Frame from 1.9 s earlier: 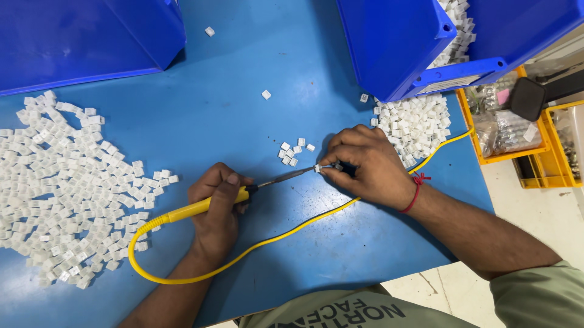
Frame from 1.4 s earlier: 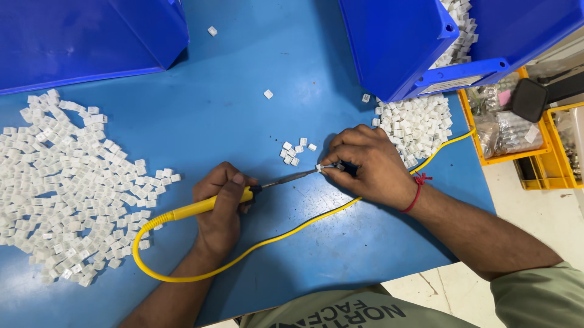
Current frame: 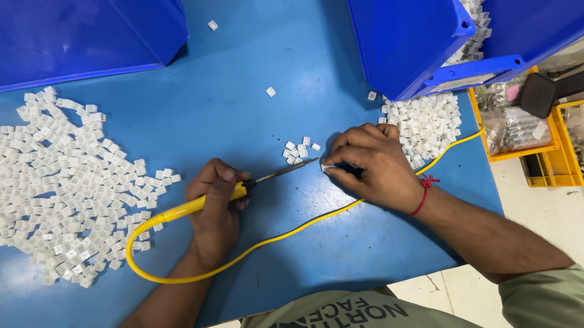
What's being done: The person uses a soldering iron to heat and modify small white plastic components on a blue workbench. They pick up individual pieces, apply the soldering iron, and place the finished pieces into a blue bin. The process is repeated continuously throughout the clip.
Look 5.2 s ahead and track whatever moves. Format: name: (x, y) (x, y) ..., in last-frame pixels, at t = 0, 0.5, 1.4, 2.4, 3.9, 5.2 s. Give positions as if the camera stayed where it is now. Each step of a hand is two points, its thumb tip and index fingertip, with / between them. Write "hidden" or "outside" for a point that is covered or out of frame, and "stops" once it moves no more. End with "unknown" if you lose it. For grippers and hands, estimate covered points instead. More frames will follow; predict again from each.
yellow soldering iron: (234, 191) (243, 195) (224, 192) (243, 199) (160, 208) (153, 176)
small cluster of white plastic pieces: (297, 150) (297, 150) (297, 150) (297, 150) (268, 173) (224, 154)
left hand: (226, 175)/(233, 181) (239, 178)/(249, 189) (212, 174)/(224, 179) (239, 180)/(251, 192) (144, 192)/(159, 195) (130, 168)/(153, 168)
right hand: (329, 174)/(329, 168) (330, 173)/(333, 171) (330, 179)/(327, 171) (329, 178)/(331, 171) (260, 212)/(269, 142) (206, 138)/(188, 99)

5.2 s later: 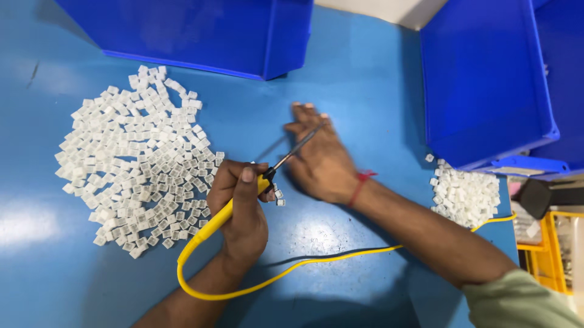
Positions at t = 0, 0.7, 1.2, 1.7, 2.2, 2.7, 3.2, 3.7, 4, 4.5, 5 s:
yellow soldering iron: (258, 185) (308, 216) (316, 213) (350, 209) (349, 204) (351, 204) (351, 203) (356, 202) (350, 202) (348, 206) (322, 200)
handful of white plastic pieces: hidden hidden hidden hidden (509, 212) (513, 223) (500, 225) (494, 219) (477, 213) (455, 212) (422, 208)
left hand: (247, 172)/(258, 177) (297, 206)/(299, 207) (306, 206)/(309, 204) (341, 197)/(343, 198) (343, 192)/(349, 199) (344, 190)/(349, 192) (345, 190)/(350, 193) (352, 188)/(357, 192) (346, 185)/(353, 190) (348, 193)/(349, 196) (317, 186)/(322, 190)
right hand: (291, 162)/(289, 125) (431, 184)/(436, 141) (445, 200)/(462, 156) (469, 255)/(473, 230) (474, 269)/(481, 260) (468, 255)/(540, 220) (461, 263)/(527, 228) (442, 238)/(499, 193) (447, 220)/(458, 185) (425, 215)/(429, 201) (399, 213)/(402, 202)

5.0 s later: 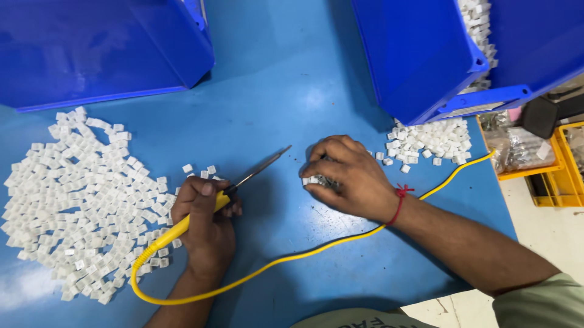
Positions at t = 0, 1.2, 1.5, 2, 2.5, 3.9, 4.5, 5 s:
yellow soldering iron: (217, 201) (228, 212) (230, 213) (219, 209) (223, 213) (206, 208) (222, 210) (229, 211)
small white plastic piece: (306, 181) (306, 178) (305, 179) (304, 180) (305, 178) (262, 119) stops
left hand: (205, 189)/(217, 191) (223, 195)/(235, 203) (224, 196)/(237, 206) (211, 195)/(220, 202) (215, 198)/(227, 205) (191, 195)/(198, 195) (211, 197)/(219, 200) (222, 194)/(233, 204)

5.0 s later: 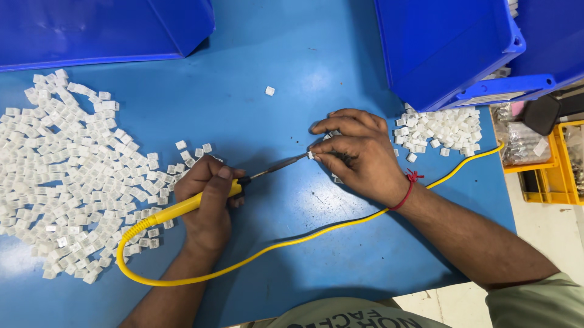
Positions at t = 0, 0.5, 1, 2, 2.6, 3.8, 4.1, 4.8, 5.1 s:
yellow soldering iron: (230, 189) (225, 187) (221, 186) (227, 186) (212, 181) (215, 183) (217, 189) (232, 193) (231, 192)
small white plastic piece: (311, 155) (312, 155) (311, 157) (312, 154) (283, 120) stops
left hand: (223, 171)/(234, 182) (217, 170)/(226, 177) (212, 168)/(223, 176) (218, 171)/(225, 176) (197, 166)/(210, 170) (203, 167)/(216, 173) (208, 171)/(219, 179) (225, 175)/(233, 187) (223, 174)/(232, 185)
right hand: (316, 159)/(314, 154) (315, 162)/(320, 154) (315, 164)/(318, 155) (316, 162)/(318, 154) (328, 153)/(324, 138) (318, 174)/(315, 161) (316, 169)/(316, 164) (319, 169)/(320, 166) (317, 169)/(322, 166)

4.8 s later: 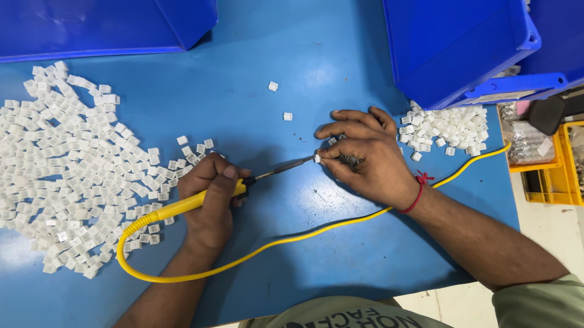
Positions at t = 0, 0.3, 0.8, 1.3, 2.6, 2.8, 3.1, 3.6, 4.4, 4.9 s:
yellow soldering iron: (235, 189) (234, 188) (220, 182) (229, 188) (214, 180) (214, 180) (219, 183) (233, 186) (221, 180) (227, 185)
small white plastic piece: (318, 159) (317, 158) (313, 160) (316, 160) (291, 141) stops
left hand: (229, 170)/(236, 183) (226, 170)/(235, 181) (210, 164)/(223, 172) (221, 171)/(232, 180) (200, 163)/(213, 171) (201, 163)/(214, 171) (207, 166)/(219, 172) (229, 169)/(236, 181) (209, 164)/(221, 170) (218, 167)/(229, 176)
right hand: (323, 166)/(324, 164) (321, 166)/(326, 163) (317, 170)/(327, 162) (320, 169)/(324, 164) (324, 162)/(324, 152) (318, 170)/(315, 153) (322, 165)/(321, 160) stops

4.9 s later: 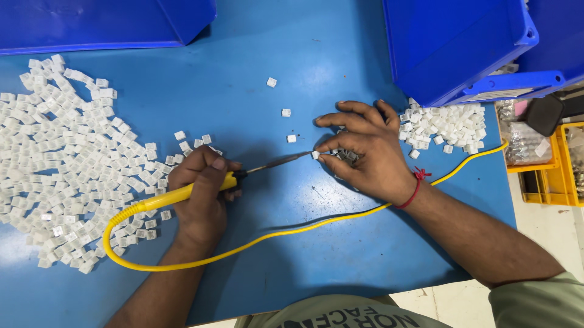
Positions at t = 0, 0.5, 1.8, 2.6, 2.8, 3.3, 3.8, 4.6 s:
yellow soldering iron: (225, 181) (231, 183) (213, 175) (234, 183) (234, 184) (220, 177) (226, 179) (234, 183)
small white plastic piece: (316, 155) (316, 155) (297, 144) stops
left hand: (217, 163)/(228, 173) (226, 164)/(234, 177) (201, 157)/(215, 166) (227, 164)/(235, 178) (229, 166)/(235, 179) (211, 159)/(224, 168) (218, 161)/(229, 172) (227, 165)/(233, 178)
right hand: (321, 163)/(323, 157) (320, 163)/(325, 158) (315, 174)/(324, 163) (320, 162)/(323, 157) stops

